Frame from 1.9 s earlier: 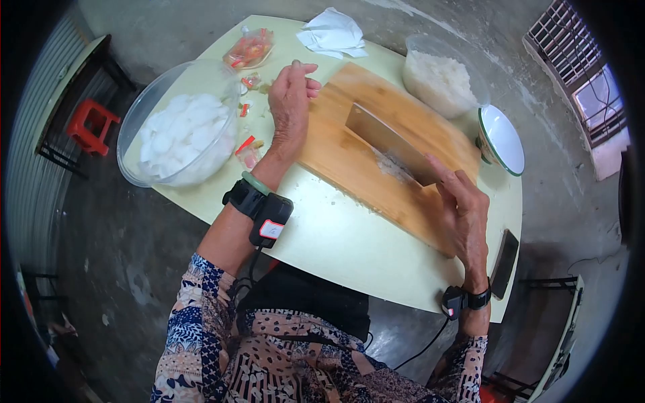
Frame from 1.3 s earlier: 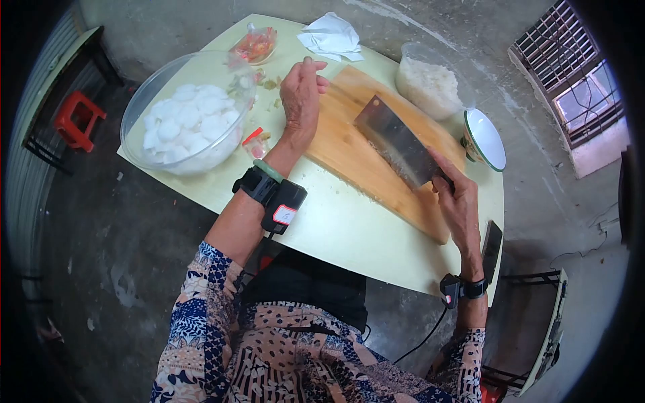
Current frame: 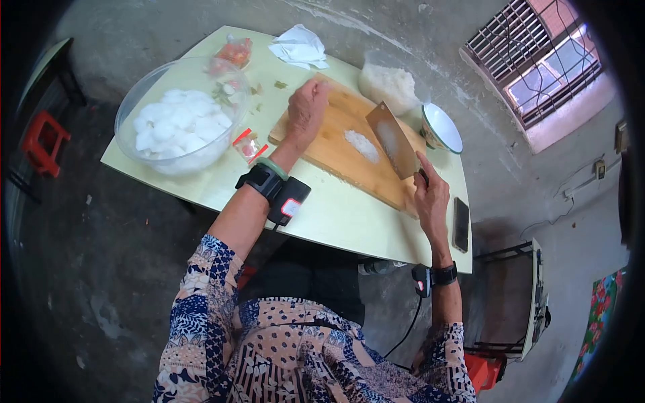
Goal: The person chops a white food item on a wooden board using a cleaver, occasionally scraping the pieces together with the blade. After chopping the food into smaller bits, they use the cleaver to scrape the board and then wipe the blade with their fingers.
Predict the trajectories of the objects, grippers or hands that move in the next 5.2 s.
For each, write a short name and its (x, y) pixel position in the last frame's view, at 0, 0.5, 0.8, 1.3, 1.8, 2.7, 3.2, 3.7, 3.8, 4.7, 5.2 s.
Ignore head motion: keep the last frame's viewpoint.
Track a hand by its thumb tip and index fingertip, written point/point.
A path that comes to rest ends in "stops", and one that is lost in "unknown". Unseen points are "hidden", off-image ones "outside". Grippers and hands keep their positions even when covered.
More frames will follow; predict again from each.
steel cleaver with black handle: (394, 142) (395, 141) (396, 142) (408, 142) (407, 144) (417, 143) (416, 143) (420, 151) (422, 155) (410, 156) (418, 189)
left hand: (324, 79)/(328, 88) (337, 104)/(331, 103) (340, 109)/(333, 106) (343, 113)/(347, 109) (340, 111)/(344, 107) (357, 130)/(361, 125) (318, 107)/(315, 94) (318, 107)/(309, 96) (321, 111)/(311, 98) (331, 113)/(326, 99) (335, 164)/(336, 157)
right hand: (417, 178)/(421, 151) (413, 174)/(417, 146) (412, 177)/(417, 148) (415, 189)/(425, 157) (415, 190)/(422, 162) (418, 192)/(432, 167) (419, 192)/(430, 167) (425, 194)/(430, 172) (428, 195)/(432, 173) (410, 209)/(423, 180) (446, 234)/(448, 212)

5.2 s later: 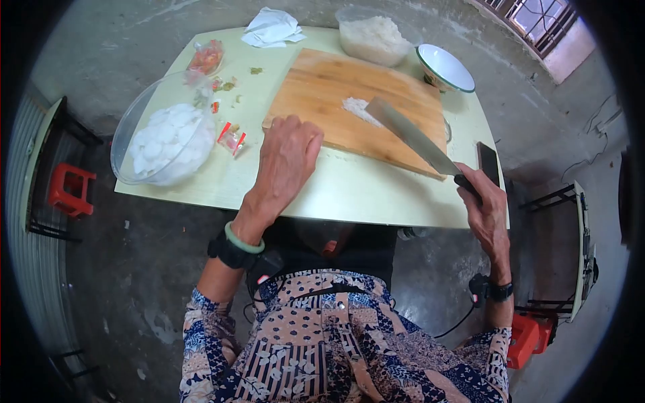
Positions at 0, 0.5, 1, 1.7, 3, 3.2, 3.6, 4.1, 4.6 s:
steel cleaver with black handle: (416, 140) (401, 171) (400, 173) (373, 158) (370, 205) (353, 202) (326, 196) (315, 194) (394, 146)
left hand: (314, 134)/(312, 126) (332, 151)/(334, 146) (309, 151)/(312, 143) (291, 156)/(295, 146) (291, 161)/(301, 143) (293, 162)/(305, 143) (290, 164)/(305, 142) (292, 166)/(308, 141) (371, 128)/(376, 105)
right hand: (462, 189)/(458, 161) (467, 204)/(448, 183) (463, 200)/(444, 180) (447, 179)/(424, 160) (375, 264)/(373, 249) (361, 261)/(357, 246) (334, 255)/(332, 242) (327, 251)/(320, 237) (415, 202)/(403, 191)

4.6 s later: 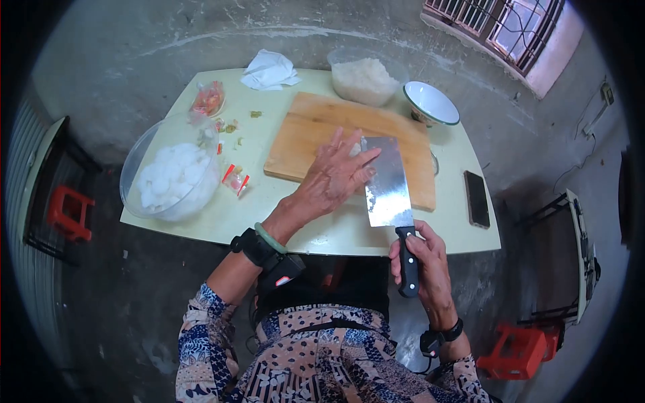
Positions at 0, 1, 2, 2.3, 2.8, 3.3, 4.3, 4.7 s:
steel cleaver with black handle: (388, 185) (388, 126) (379, 161) (358, 170) (437, 160) (419, 190) (398, 206) (430, 220)
left hand: (366, 170)/(370, 148) (380, 173)/(385, 147) (351, 178)/(344, 124) (394, 213)/(411, 156) (365, 183)/(356, 137) (328, 137)/(329, 127) (278, 160)/(285, 147) (282, 183)/(289, 169)
right hand: (410, 235)/(399, 226) (408, 167)/(401, 162) (426, 195)/(417, 175) (417, 197)/(409, 172) (479, 202)/(478, 182) (455, 233)/(451, 216) (452, 236)/(447, 218) (474, 256)/(471, 237)

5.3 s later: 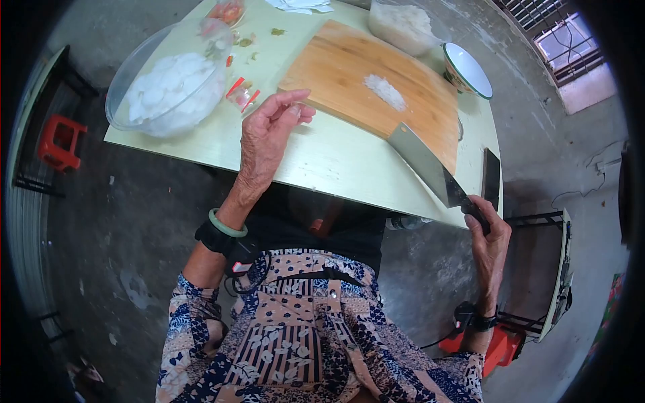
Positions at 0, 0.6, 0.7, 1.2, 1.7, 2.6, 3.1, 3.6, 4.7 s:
steel cleaver with black handle: (429, 167) (393, 144) (386, 139) (363, 131) (346, 120) (330, 116) (310, 150) (321, 159) (345, 185)
left hand: (295, 109)/(305, 94) (275, 105)/(282, 87) (270, 105)/(276, 87) (251, 109)/(257, 91) (252, 93)/(268, 92) (217, 99)/(236, 87) (199, 128)/(221, 107) (284, 190)/(307, 199) (300, 181)/(327, 191)
right hand: (469, 217)/(471, 197) (445, 196)/(444, 174) (437, 191)/(437, 169) (420, 185)/(419, 160) (402, 169)/(399, 145) (388, 157)/(382, 136) (384, 178)/(376, 159) (392, 184)/(381, 167) (412, 221)/(404, 206)

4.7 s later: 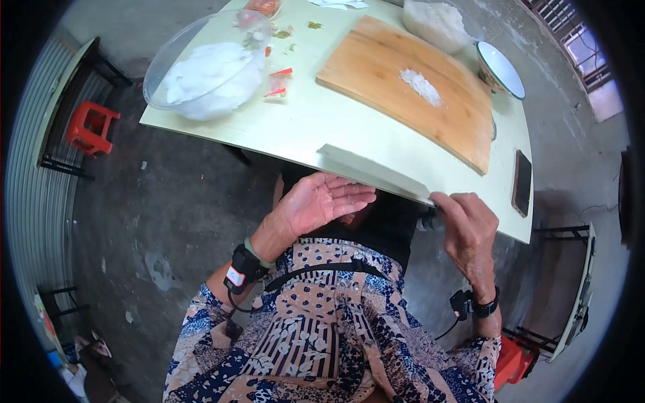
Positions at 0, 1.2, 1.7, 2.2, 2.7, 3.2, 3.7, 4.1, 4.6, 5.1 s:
steel cleaver with black handle: (379, 172) (452, 99) (470, 106) (467, 113) (489, 127) (508, 189) (509, 193) (477, 122) (413, 116) (475, 86)
small clear packet with red edges: (278, 84) (278, 84) (278, 84) (278, 84) (278, 84) (278, 84) (278, 84) (278, 84) (284, 83) (270, 94)
left hand: (334, 168)/(360, 180) (364, 85)/(380, 82) (454, 84)/(449, 44) (412, 46)/(417, 30) (430, 65)/(425, 36) (398, 64)/(402, 55) (419, 126)/(426, 116) (361, 132)/(369, 116) (284, 106)/(273, 83) (295, 110)/(296, 78)
right hand: (443, 214)/(436, 196) (476, 169)/(475, 149) (492, 162)/(483, 148) (504, 176)/(502, 149) (524, 192)/(524, 164) (524, 241)/(527, 225) (531, 245)/(527, 238) (504, 185)/(502, 171) (462, 168)/(457, 152) (506, 150)/(506, 123)

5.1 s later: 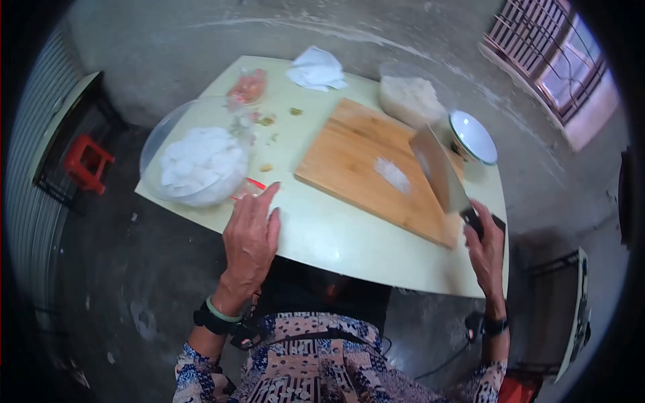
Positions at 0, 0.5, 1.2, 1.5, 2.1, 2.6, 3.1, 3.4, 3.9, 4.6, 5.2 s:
steel cleaver with black handle: (440, 171) (455, 206) (425, 191) (422, 185) (413, 183) (405, 179) (396, 181) (370, 177) (346, 181) (371, 159) (399, 149)
left hand: (270, 212)/(271, 184) (396, 204)/(403, 174) (391, 185)/(396, 165) (390, 181)/(393, 162) (384, 171)/(382, 160) (364, 153)/(359, 153) (357, 129)/(355, 127) (347, 107)/(347, 102) (327, 90)/(329, 90) (330, 94)/(332, 94) (359, 129)/(363, 129)
right hand: (468, 229)/(470, 203) (472, 262)/(475, 227) (436, 259)/(444, 220) (439, 254)/(445, 214) (433, 249)/(438, 210) (430, 245)/(433, 206) (424, 245)/(426, 208) (405, 240)/(407, 207) (385, 244)/(384, 207) (395, 211)/(396, 182) (443, 189)/(434, 161)

